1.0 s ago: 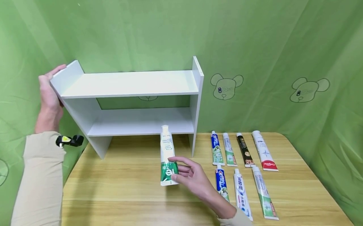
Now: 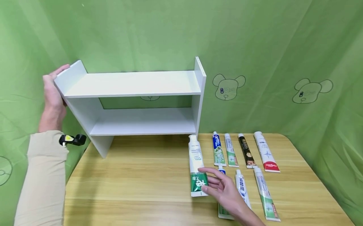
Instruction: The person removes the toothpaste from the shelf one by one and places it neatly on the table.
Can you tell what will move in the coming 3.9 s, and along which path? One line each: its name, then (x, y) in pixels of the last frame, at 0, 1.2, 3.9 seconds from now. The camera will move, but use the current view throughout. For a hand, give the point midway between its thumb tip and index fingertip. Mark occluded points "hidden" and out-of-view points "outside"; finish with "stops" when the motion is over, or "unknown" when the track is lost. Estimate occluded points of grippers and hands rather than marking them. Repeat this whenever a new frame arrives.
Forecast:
white and green fe toothpaste tube: hidden (247, 170) (287, 198)

